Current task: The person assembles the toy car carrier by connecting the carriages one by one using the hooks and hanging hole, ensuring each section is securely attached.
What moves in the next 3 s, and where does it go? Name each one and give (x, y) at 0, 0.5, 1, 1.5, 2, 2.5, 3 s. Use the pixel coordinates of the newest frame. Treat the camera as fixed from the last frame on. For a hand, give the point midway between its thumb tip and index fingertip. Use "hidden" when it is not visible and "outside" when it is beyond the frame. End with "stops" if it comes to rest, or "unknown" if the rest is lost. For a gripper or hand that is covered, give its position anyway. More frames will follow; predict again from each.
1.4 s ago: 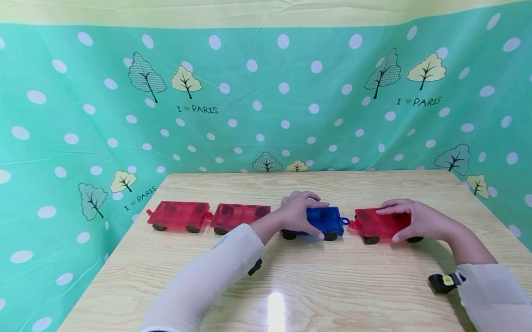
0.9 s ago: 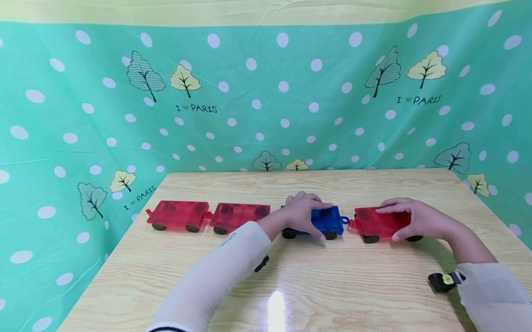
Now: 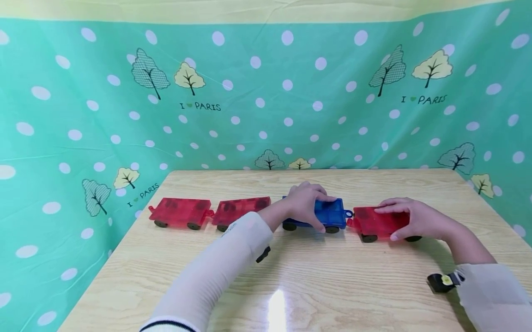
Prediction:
left hand: (330, 216) (331, 221) (331, 223) (323, 221) (312, 216) (301, 208) (286, 205)
right hand: (381, 226) (380, 226) (381, 225) (383, 225) (383, 223) (381, 216) (385, 209)

